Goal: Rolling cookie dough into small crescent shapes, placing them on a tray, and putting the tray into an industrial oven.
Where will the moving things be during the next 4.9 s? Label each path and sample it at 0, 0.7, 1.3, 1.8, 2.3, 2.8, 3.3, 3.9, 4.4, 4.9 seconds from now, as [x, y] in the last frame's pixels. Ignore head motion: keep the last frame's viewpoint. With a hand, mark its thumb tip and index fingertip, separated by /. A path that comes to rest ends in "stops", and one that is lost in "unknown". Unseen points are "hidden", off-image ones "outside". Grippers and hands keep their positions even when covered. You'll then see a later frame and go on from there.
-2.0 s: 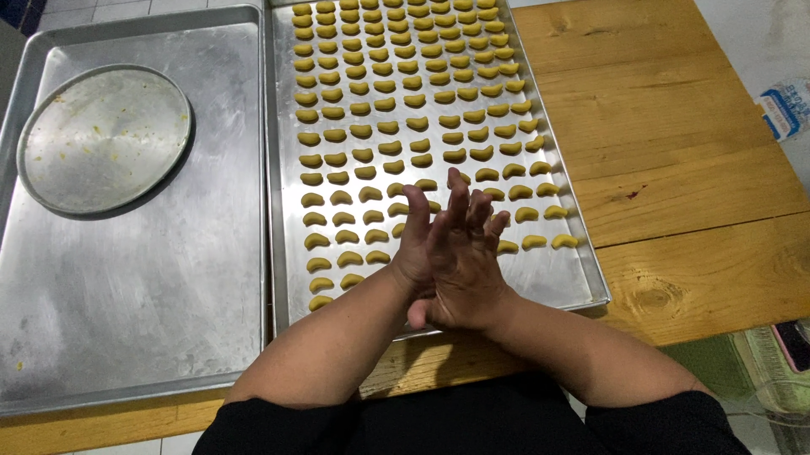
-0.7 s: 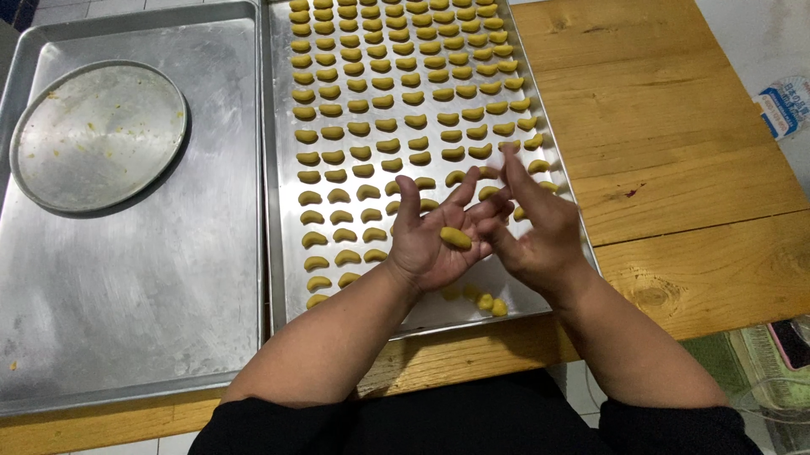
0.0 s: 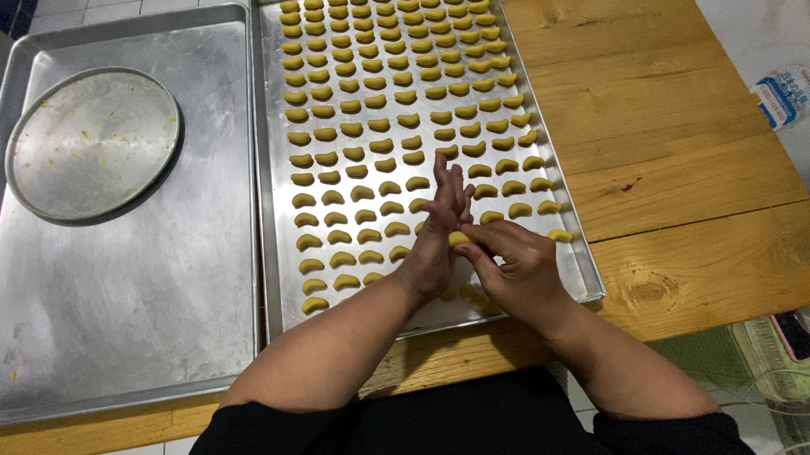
yellow cookie dough piece: [459, 239] [496, 262] [502, 265] [499, 274] stops
left hand: [420, 211]/[440, 156] [400, 175]/[418, 151] [426, 183]/[436, 161] [435, 188]/[444, 165] [447, 196]/[482, 185] [396, 198]/[488, 194] [400, 211]/[461, 196] [385, 204]/[476, 175] [401, 211]/[488, 185] [391, 215]/[482, 177]
right hand: [456, 249]/[457, 231] [500, 263]/[501, 250] [501, 267]/[508, 255] [495, 283]/[504, 265] [469, 306]/[469, 288] [425, 266]/[434, 189] [412, 236]/[451, 175] [436, 240]/[488, 163] [434, 219]/[500, 155] [429, 231]/[500, 161]

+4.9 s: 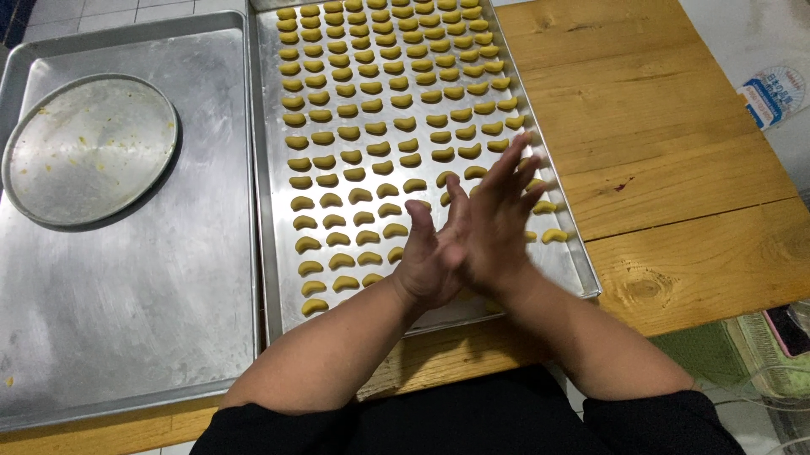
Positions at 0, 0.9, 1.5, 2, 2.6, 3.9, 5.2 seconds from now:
yellow cookie dough piece: hidden hidden hidden [433, 223] [457, 227] [564, 237] [577, 275]
yellow cookie dough piece: [492, 306] [492, 306] [492, 306] [492, 306] [492, 306] [492, 306] [450, 246]
left hand: [396, 205]/[484, 170] [379, 178]/[467, 150] [378, 175]/[437, 161] [361, 177]/[446, 165] [409, 207]/[423, 153] [491, 215]/[505, 188] [395, 189]/[488, 181]
right hand: [433, 223]/[503, 153] [407, 190]/[477, 116] [391, 245]/[430, 162] [451, 227]/[459, 181] [449, 235]/[449, 220] [552, 252]/[559, 237] [464, 249]/[460, 219]

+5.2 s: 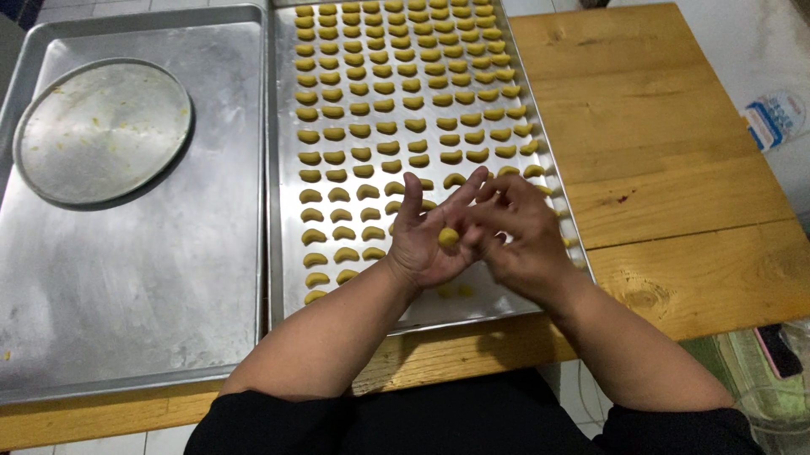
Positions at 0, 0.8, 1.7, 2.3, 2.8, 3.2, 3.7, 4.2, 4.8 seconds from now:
yellow cookie dough piece: [448, 238] hidden hidden hidden hidden hidden [440, 223] hidden hidden
left hand: [396, 177]/[488, 176] [390, 184]/[490, 157] [394, 177]/[488, 161] [391, 179]/[465, 136] [389, 166]/[439, 157] [400, 169]/[479, 165] [373, 165]/[472, 156] [377, 169]/[473, 143] [398, 183]/[489, 131]
right hand: [462, 240]/[459, 210] [441, 204]/[495, 158] [444, 197]/[499, 143] [403, 215]/[456, 150] [373, 263]/[403, 174] [402, 191]/[431, 135] [433, 204]/[449, 123] [433, 212]/[479, 141] [440, 179]/[493, 129]

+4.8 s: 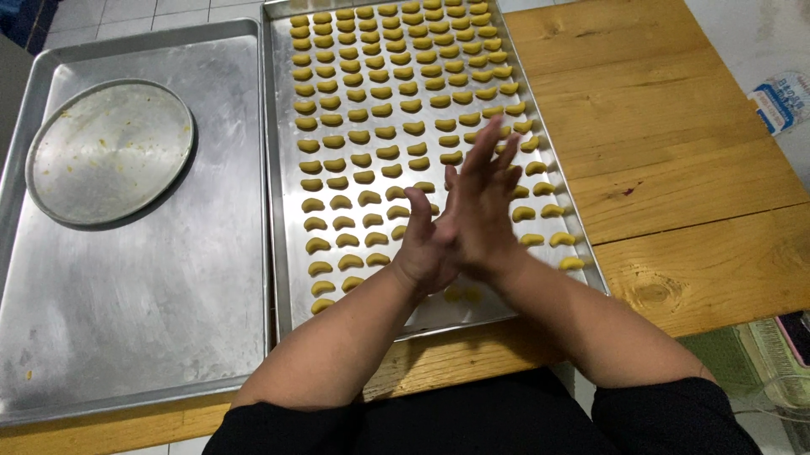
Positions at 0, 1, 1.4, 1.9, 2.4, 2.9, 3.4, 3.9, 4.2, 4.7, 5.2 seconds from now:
yellow cookie dough piece: hidden hidden hidden hidden hidden [446, 236] [470, 243] [528, 241] [542, 267] [538, 265] [549, 278]
left hand: [397, 192]/[487, 136] [389, 191]/[458, 163] [393, 197]/[485, 146] [390, 194]/[467, 161] [395, 190]/[464, 164] [374, 186]/[451, 169] [431, 213]/[444, 163] [450, 214]/[451, 171] [486, 215]/[479, 177] [474, 203]/[488, 179] [441, 183]/[469, 171]
right hand: [441, 187]/[491, 135] [391, 274]/[418, 188] [419, 204]/[482, 159] [412, 236]/[457, 185] [400, 278]/[448, 186] [451, 256]/[453, 215] [469, 249]/[469, 232] [536, 243]/[534, 224] [547, 270]/[549, 249] [539, 277]/[543, 249] [482, 309]/[480, 293]

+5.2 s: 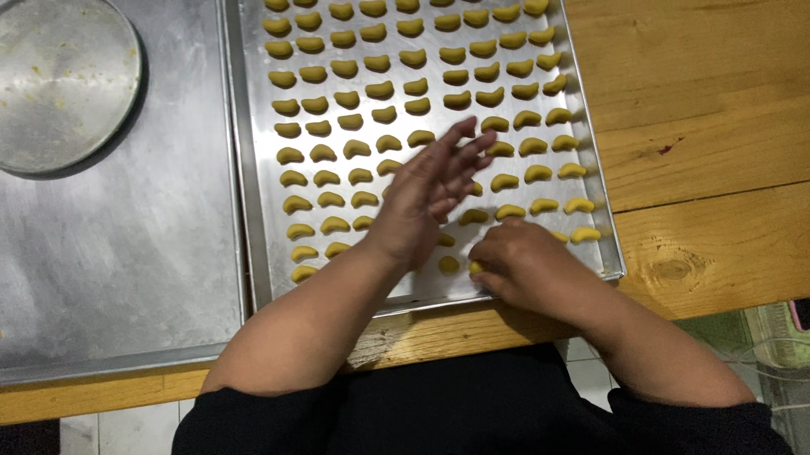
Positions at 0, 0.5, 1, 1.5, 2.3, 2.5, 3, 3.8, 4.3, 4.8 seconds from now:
yellow cookie dough piece: [476, 267] [461, 225] hidden hidden hidden hidden hidden hidden hidden hidden
left hand: [435, 142]/[473, 123] [403, 158]/[505, 171] [328, 198]/[419, 170] [322, 212]/[417, 183] [294, 209]/[395, 169] [306, 219]/[408, 173] [327, 213]/[443, 181] [324, 237]/[396, 179] [316, 243]/[422, 164] [333, 219]/[397, 173]
right hand: [476, 281]/[475, 263] [450, 194]/[453, 128] [381, 221]/[422, 126] [377, 255]/[401, 177] [386, 216]/[404, 142] [384, 220]/[430, 130] [386, 215]/[405, 148] [381, 204]/[449, 149] [377, 231]/[393, 177] [350, 278]/[384, 203]

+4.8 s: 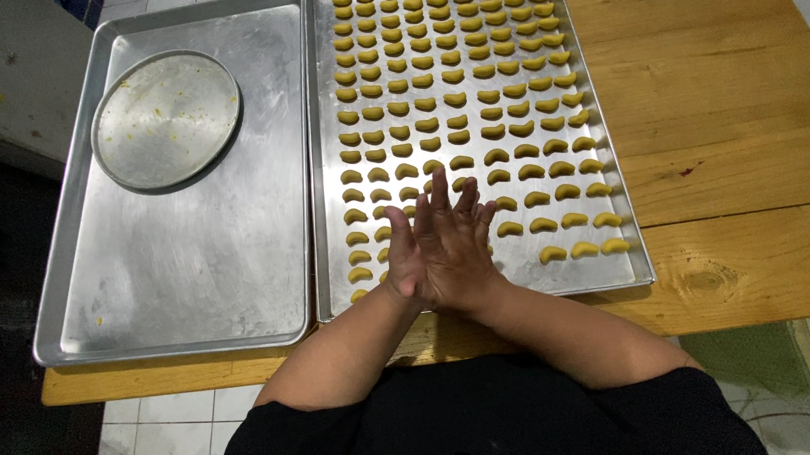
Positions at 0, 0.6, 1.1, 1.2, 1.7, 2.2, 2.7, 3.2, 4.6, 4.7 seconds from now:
yellow cookie dough piece: hidden [444, 246] [479, 245] [490, 237] [512, 248] [512, 248] [513, 248] [513, 248] hidden hidden
left hand: [379, 215]/[433, 178] [368, 213]/[434, 185] [444, 243]/[439, 181] [442, 242]/[441, 181] [410, 211]/[418, 172] [400, 205]/[409, 169] [379, 198]/[410, 164] [387, 196]/[419, 178] [378, 189]/[405, 170] [396, 192]/[421, 176]
right hand: [390, 271]/[425, 199] [449, 265]/[439, 231] [476, 253]/[475, 238] [495, 243]/[494, 229] [515, 261]/[516, 241] [513, 265]/[514, 240] [520, 238]/[513, 226] [541, 213]/[529, 204] [482, 283]/[485, 261] [483, 280]/[489, 269]

